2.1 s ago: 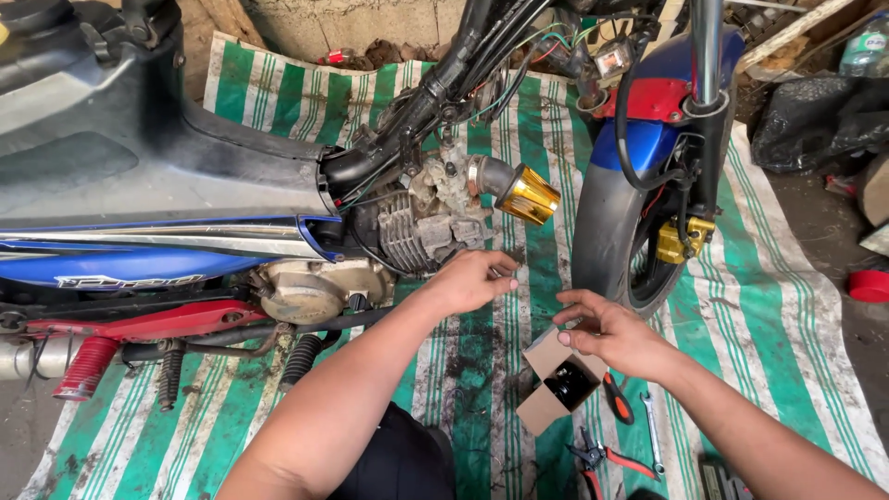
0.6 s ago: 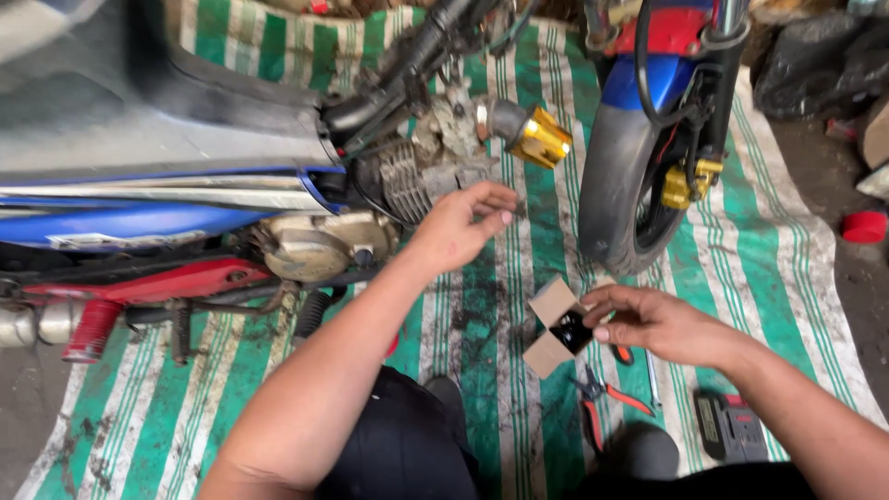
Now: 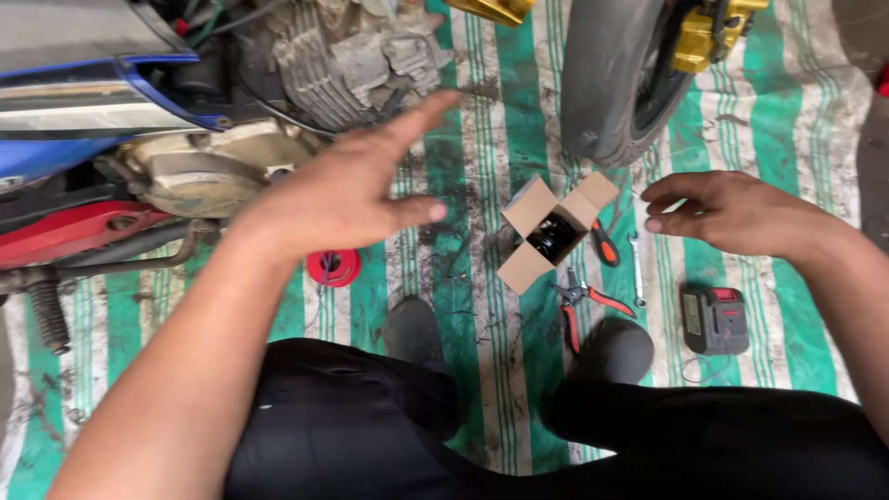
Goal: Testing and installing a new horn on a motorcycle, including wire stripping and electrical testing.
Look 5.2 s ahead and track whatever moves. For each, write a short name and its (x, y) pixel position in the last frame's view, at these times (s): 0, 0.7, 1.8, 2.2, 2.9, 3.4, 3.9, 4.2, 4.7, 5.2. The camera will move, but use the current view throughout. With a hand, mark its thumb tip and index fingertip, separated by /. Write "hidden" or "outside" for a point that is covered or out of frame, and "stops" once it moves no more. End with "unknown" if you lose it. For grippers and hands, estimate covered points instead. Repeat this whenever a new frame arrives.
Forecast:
left hand: (436, 215)/(453, 88) (473, 170)/(481, 123) (419, 11)/outside outside outside outside outside outside outside outside
right hand: (657, 224)/(655, 202) (667, 213)/(651, 203) (544, 309)/(510, 275) (558, 258)/(517, 258) (556, 251)/(517, 253) outside outside outside outside outside

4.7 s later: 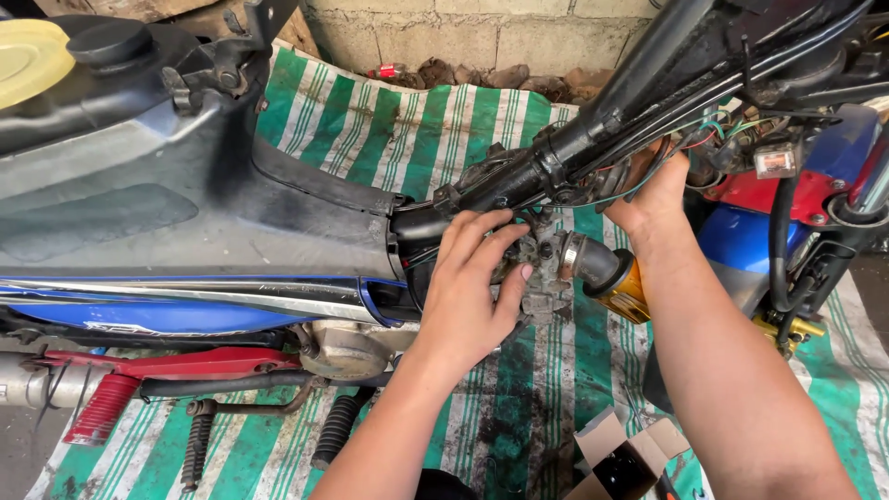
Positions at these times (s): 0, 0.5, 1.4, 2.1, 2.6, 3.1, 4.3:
left hand: (524, 264)/(527, 227) (526, 266)/(529, 230) (548, 287)/(560, 248) (592, 339)/(600, 307) (601, 352)/(606, 323) (608, 349)/(615, 321) (603, 342)/(615, 314)
right hand: (625, 131)/(610, 128) (624, 136)/(611, 133) (669, 372)/(662, 315) (769, 491)/(750, 444) (744, 477)/(720, 422) (729, 474)/(703, 436) (728, 474)/(713, 441)

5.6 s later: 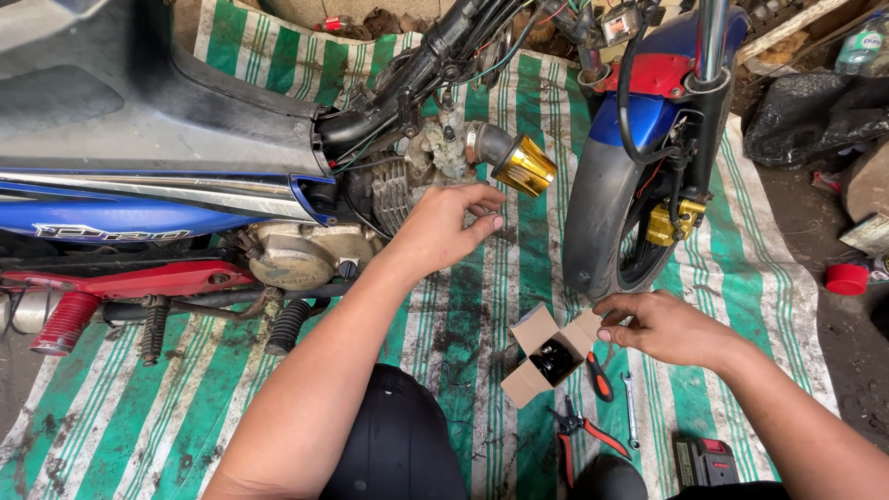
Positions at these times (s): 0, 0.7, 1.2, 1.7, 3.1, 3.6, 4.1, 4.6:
left hand: (490, 223)/(499, 201) (487, 219)/(493, 197) (485, 218)/(492, 198) (517, 226)/(526, 202) (472, 199)/(481, 170) (471, 202)/(479, 170) (487, 211)/(496, 184) (475, 210)/(468, 170)
right hand: (606, 333)/(601, 315) (606, 335)/(603, 317) (606, 334)/(601, 316) (592, 314)/(584, 301) (542, 302)/(535, 299) (551, 310)/(548, 305) (571, 314)/(563, 308) (569, 307)/(555, 285)

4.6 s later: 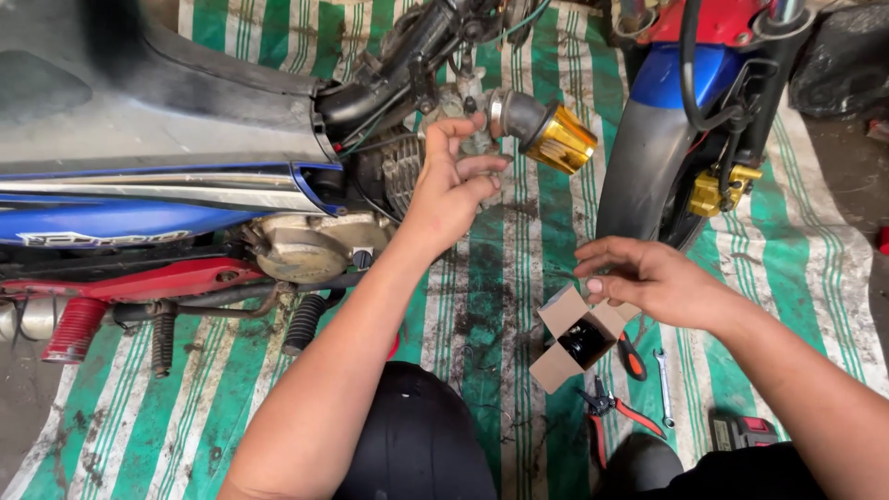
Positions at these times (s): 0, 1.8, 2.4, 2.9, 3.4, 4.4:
left hand: (486, 177)/(476, 129) (516, 252)/(523, 245) (514, 250)/(531, 233) (513, 258)/(529, 236) (508, 254)/(523, 233) (514, 254)/(516, 235)

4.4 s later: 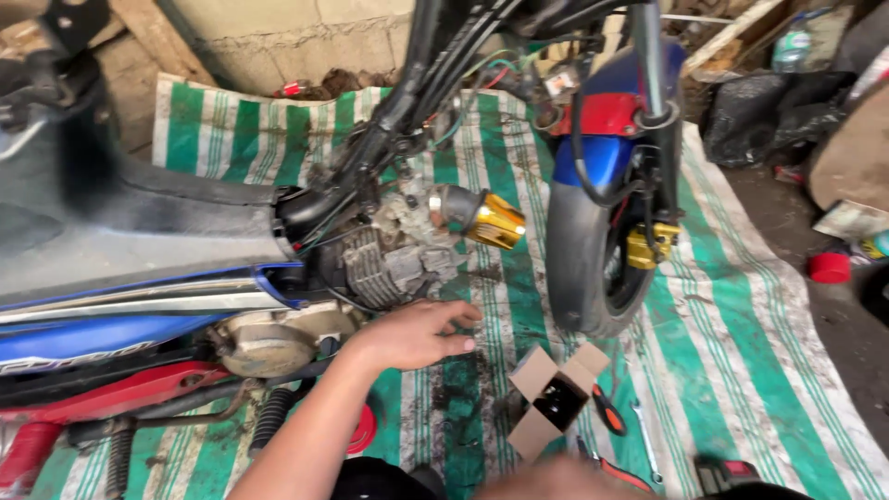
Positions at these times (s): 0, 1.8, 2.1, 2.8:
left hand: (469, 340)/(472, 318) (462, 331)/(469, 312) (434, 318)/(442, 301) (436, 332)/(446, 308)

